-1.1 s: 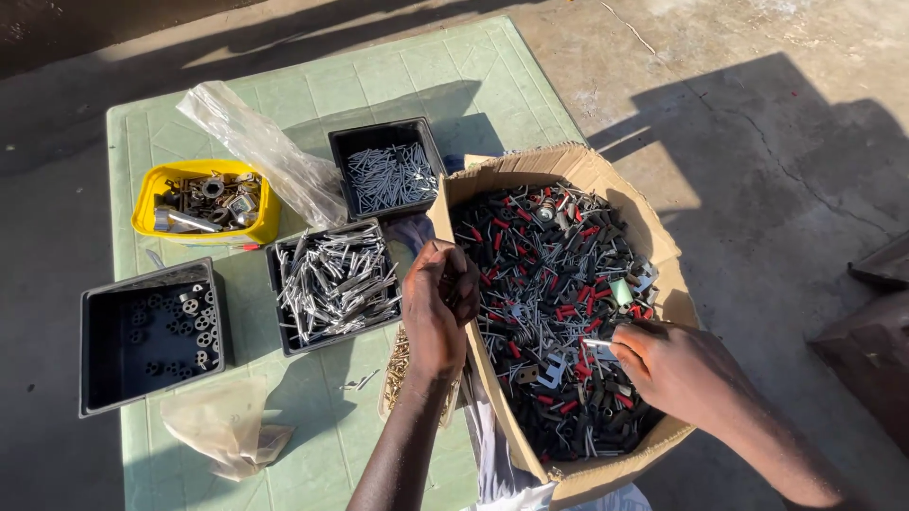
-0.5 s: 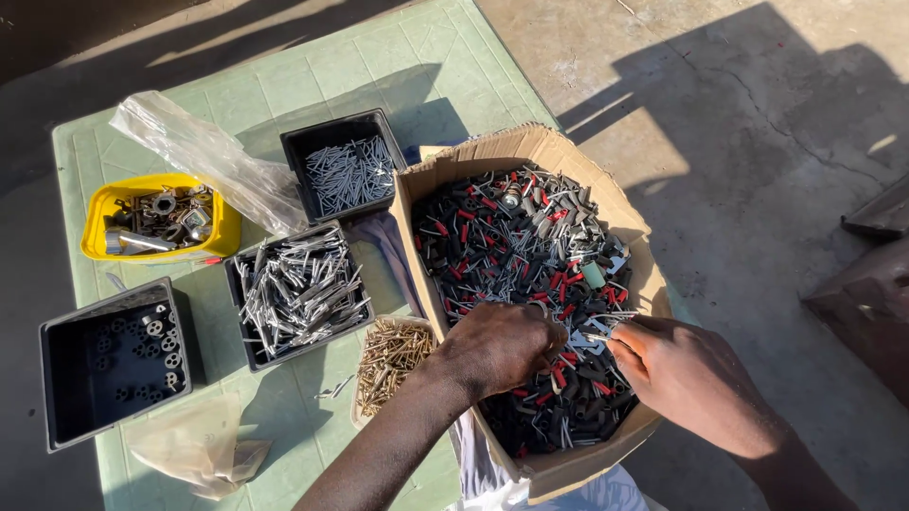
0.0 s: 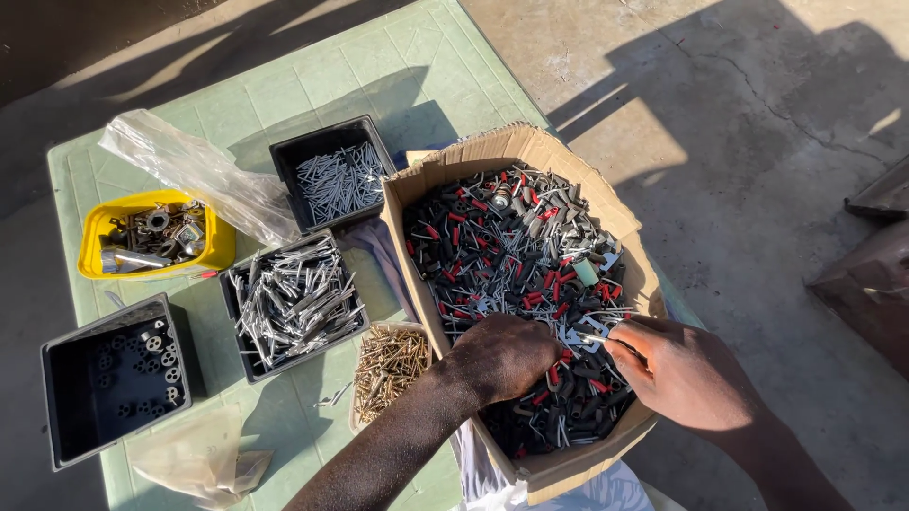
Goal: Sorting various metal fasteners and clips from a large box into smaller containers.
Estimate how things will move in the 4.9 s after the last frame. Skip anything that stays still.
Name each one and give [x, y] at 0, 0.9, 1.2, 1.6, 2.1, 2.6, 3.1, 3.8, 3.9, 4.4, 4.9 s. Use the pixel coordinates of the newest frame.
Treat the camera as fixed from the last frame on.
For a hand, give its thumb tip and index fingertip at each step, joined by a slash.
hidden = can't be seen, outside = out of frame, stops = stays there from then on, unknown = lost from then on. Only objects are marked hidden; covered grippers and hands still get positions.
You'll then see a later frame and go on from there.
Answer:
bunch of long silver fasteners: [601, 328] hidden hidden [509, 265] hidden hidden hidden hidden hidden hidden [537, 277]
handful of brass screws: hidden [407, 356] hidden hidden hidden hidden hidden hidden hidden [454, 237] hidden
notched silver metal plate: [579, 339] hidden hidden [559, 407] stops
left hand: [528, 371]/[540, 367] [393, 308]/[408, 346] [387, 342]/[412, 389] [434, 361]/[439, 388] [449, 375]/[435, 348] [398, 346]/[415, 374] [481, 270]/[491, 267] [476, 278]/[483, 272] [488, 272]/[484, 269] [474, 189]/[479, 226] [484, 226]/[492, 249]
right hand: [617, 346]/[635, 361] [533, 281]/[540, 289] [540, 308]/[528, 316] [536, 263]/[534, 279] [547, 325]/[519, 323] [579, 338]/[557, 315] [578, 385]/[554, 360] [569, 375]/[557, 364] [579, 377]/[563, 362] [579, 358]/[573, 359] [562, 288]/[557, 300]

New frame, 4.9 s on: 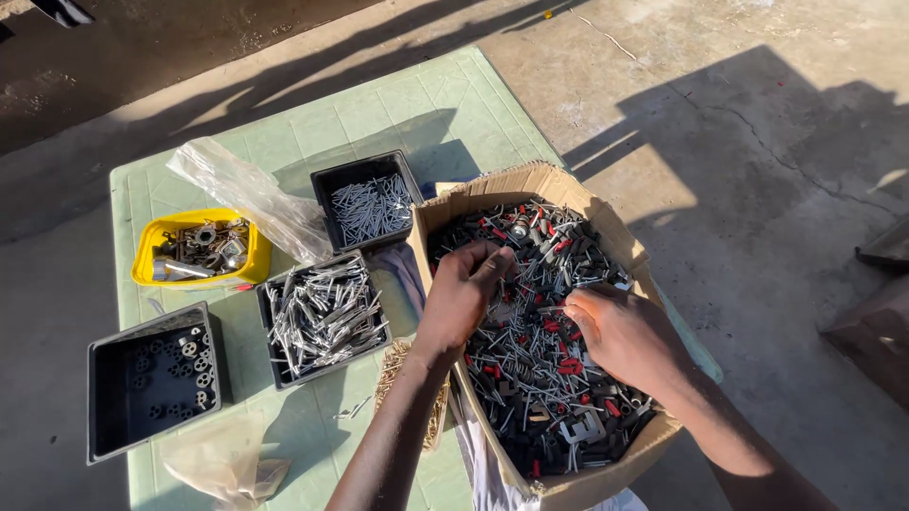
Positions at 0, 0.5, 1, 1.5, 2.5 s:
bunch of long silver fasteners: [557, 308] [591, 254] [618, 324] [649, 331] [614, 409]
left hand: [512, 256]/[518, 278] [538, 314]/[536, 329] [549, 323]/[560, 321] [560, 313]/[555, 321] [577, 375]/[568, 386]
right hand: [580, 320]/[575, 331] [592, 280]/[579, 273] [640, 320]/[624, 320] [643, 341]/[653, 348] [591, 409]/[590, 391]

